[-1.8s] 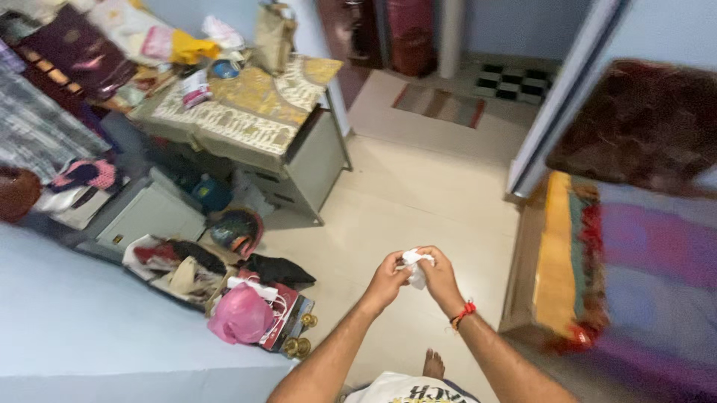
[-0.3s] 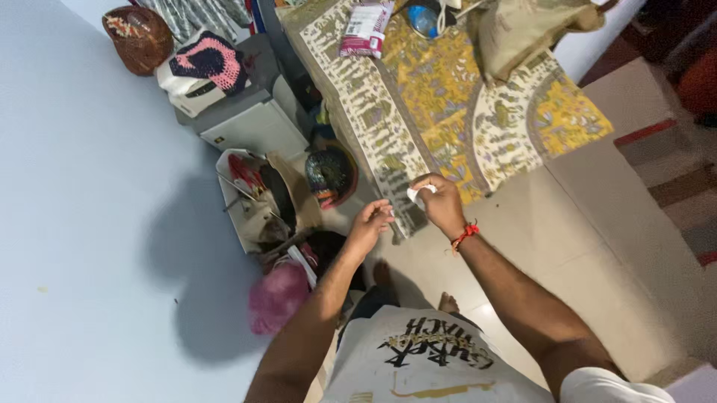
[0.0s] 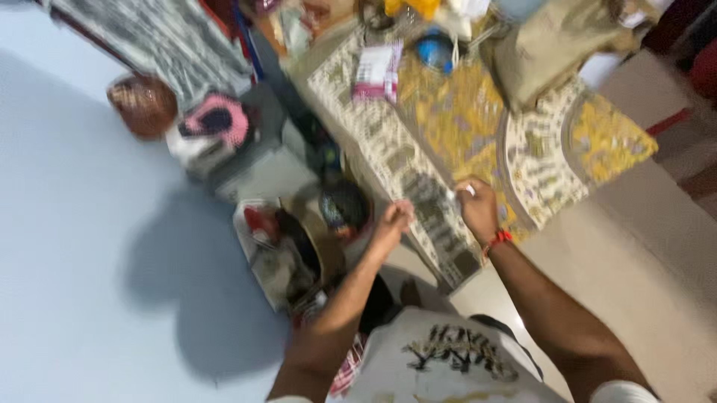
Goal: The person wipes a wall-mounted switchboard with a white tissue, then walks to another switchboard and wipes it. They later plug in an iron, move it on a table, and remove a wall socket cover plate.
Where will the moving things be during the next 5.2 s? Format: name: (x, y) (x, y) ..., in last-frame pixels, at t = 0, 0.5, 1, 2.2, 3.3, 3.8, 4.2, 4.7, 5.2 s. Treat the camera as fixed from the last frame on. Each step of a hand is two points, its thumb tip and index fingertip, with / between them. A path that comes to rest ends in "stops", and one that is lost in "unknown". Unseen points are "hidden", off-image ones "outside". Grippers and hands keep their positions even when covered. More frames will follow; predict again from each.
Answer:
crumpled white tissue: (460, 193) (453, 138) (463, 89) outside outside outside outside outside outside
left hand: (407, 208)/(410, 201) (419, 142)/(419, 136) (442, 78)/(449, 73) outside outside outside outside outside outside
right hand: (461, 191)/(454, 192) (454, 126)/(462, 123) (459, 73)/(465, 55) outside outside outside outside outside outside

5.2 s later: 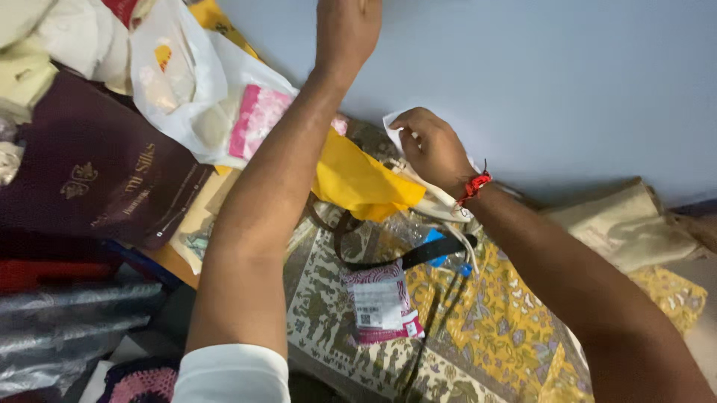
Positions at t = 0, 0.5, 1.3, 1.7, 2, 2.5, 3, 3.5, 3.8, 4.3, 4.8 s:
crumpled white tissue: (416, 105) (469, 214) (520, 309) (528, 303) stops
magenta patterned parcel with white label: (381, 302) (381, 302) (381, 302) (455, 327) (533, 346) (550, 355) stops
dark leather belt: (379, 264) (379, 264) (413, 315) (448, 350) (406, 310) (379, 279) (299, 248) (319, 227) stops
clear plastic bottle with blue label: (423, 243) (423, 243) (423, 243) (423, 243) (423, 243) (423, 243) (425, 249) (399, 246) (407, 252) (566, 305) (470, 298)
yellow cloth bag: (361, 180) (361, 180) (361, 180) (361, 180) (361, 180) (361, 180) (361, 180) (373, 189) (353, 190) (543, 283) (440, 260)
left hand: (382, 12)/(375, 8) (449, 240)/(456, 214) (427, 281)/(428, 269) (513, 309)/(508, 291) (446, 286)/(440, 263) (415, 277)/(414, 264) (320, 270)/(324, 252) (364, 210)/(382, 186) (345, 210)/(355, 191) (513, 304)/(512, 287) (420, 273)/(423, 257)
right hand: (408, 135)/(396, 125) (459, 222)/(472, 207) (526, 343)/(535, 319) (497, 372)/(500, 347) (599, 372)/(596, 360) (524, 349)/(538, 332) (418, 269)/(428, 235) (411, 284)/(425, 243) (417, 296)/(432, 252) (553, 324)/(575, 298) (450, 316)/(472, 287)

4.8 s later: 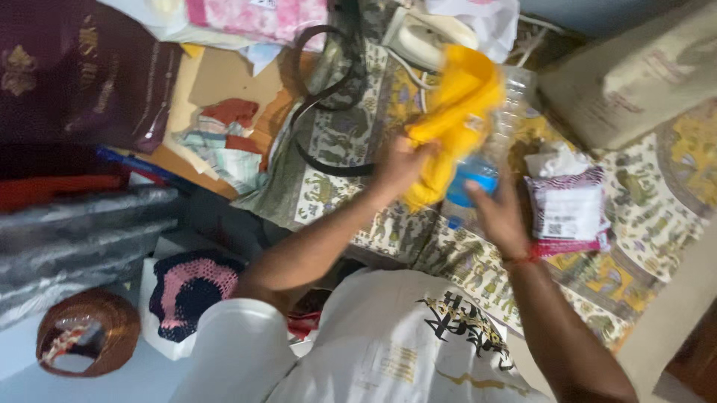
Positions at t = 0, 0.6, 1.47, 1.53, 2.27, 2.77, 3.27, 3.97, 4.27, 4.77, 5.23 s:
dark leather belt: (316, 106) (316, 106) (318, 76) (308, 69) outside (186, 21) (195, 36) stops
clear plastic bottle with blue label: (491, 146) (233, 121) stops
yellow cloth bag: (454, 121) (203, 79) (210, 65) stops
white plastic bag with red print: (479, 20) (479, 20) outside outside outside stops
white electric iron: (428, 39) (428, 39) (428, 39) (428, 39) (421, 35) (416, 35) (421, 148) (528, 123) (565, 144) (470, 134) (432, 135)
white power cord with plug: (414, 78) (414, 78) (414, 78) (414, 78) (414, 78) (414, 78) (414, 78) (456, 59) (366, 58) (310, 80) (293, 93)
left hand: (432, 142)/(435, 123) (206, 81)/(175, 62) (315, 96)/(310, 94) (304, 88)/(300, 92) outside (225, 34)/(207, 5) (372, 127)/(382, 115) (467, 123)/(472, 116) (333, 27)/(332, 20) (308, 85)/(307, 67) (294, 130)/(288, 103)
right hand: (465, 183)/(490, 150) (313, 119)/(313, 92) outside outside (386, 14)/outside (427, 41)/(415, 18) (437, 179)/(411, 165) (570, 145)/(562, 137) (572, 164)/(554, 152) (480, 138)/(461, 133) (439, 108)/(425, 98)

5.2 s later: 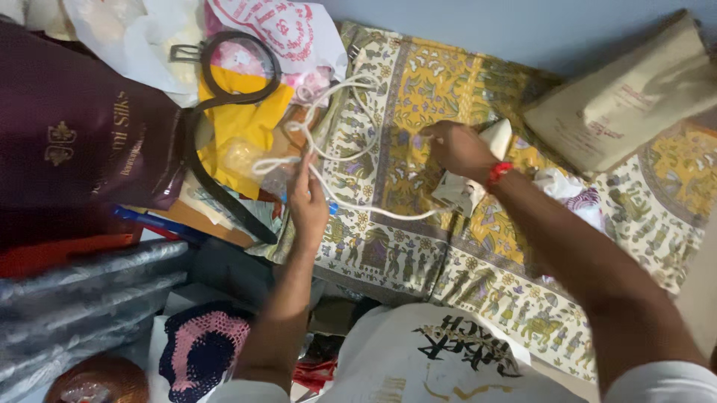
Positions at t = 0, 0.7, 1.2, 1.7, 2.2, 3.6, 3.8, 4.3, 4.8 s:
white power cord with plug: (319, 146) (334, 136) (353, 88) outside outside outside outside (332, 92) (337, 123)
left hand: (313, 177)/(307, 153) (328, 156)/(326, 146) (367, 59)/(376, 64) (344, 16)/(353, 8) outside outside outside outside (405, 190)/(397, 190)
right hand: (443, 147)/(429, 139) (379, 115)/(381, 117) (364, 129)/(369, 127) outside outside outside outside (411, 80)/(405, 78) (477, 169)/(496, 165)

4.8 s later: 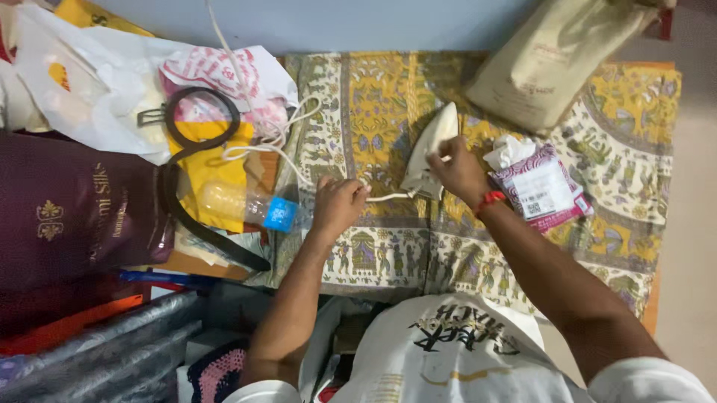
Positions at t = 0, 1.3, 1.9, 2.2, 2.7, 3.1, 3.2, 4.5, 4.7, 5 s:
white electric iron: (431, 152) (419, 119) (378, 142) (378, 142) (378, 142) (378, 142) (378, 142) (396, 113) (396, 132) (401, 138)
white power cord with plug: (286, 146) (299, 174) (248, 118) (248, 118) (248, 118) (248, 118) (248, 118) (303, 163) (307, 160) (306, 152)
left hand: (368, 190)/(361, 192) (359, 237)/(361, 226) (359, 216)/(355, 200) (358, 203)/(347, 180) (320, 88)/(302, 50) (327, 99)/(309, 64) (334, 123)/(317, 93) (345, 196)/(346, 187) (352, 189)/(351, 178) (360, 188)/(362, 177)
right hand: (430, 155)/(447, 147) (422, 123)/(430, 103) (349, 66)/(362, 60) outside outside unknown

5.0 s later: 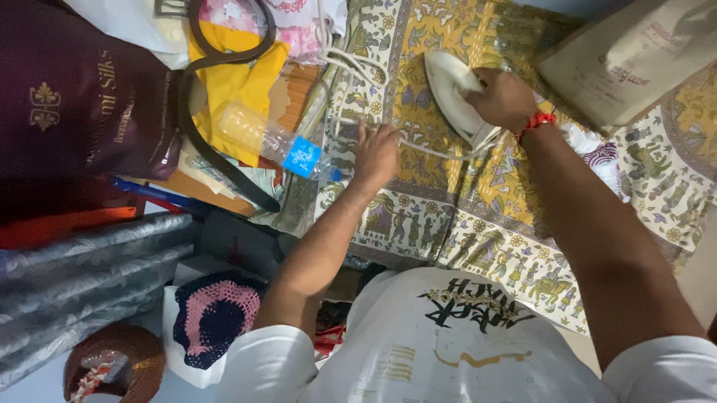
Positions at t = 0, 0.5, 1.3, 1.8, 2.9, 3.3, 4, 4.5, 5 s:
white electric iron: (460, 98) (433, 106) (435, 66) (451, 67) (412, 104) (453, 56) (431, 41) (449, 74) (445, 78)
white power cord with plug: (353, 90) (307, 51) stops
left hand: (395, 145)/(399, 133) (369, 159)/(363, 146) (344, 146)/(323, 135) (373, 93)/(367, 62) (339, 77)/(347, 50) (358, 86)/(346, 50) (345, 90)/(346, 48) (346, 87)/(347, 46) (371, 8)/outside
right hand: (462, 95)/(472, 84) (439, 106)/(447, 98) (434, 65)/(446, 63) (453, 66)/(467, 60) (413, 106)/(421, 101) (449, 53)/(467, 46) (439, 81)/(459, 58) (447, 108)/(464, 88) (445, 115)/(475, 96)

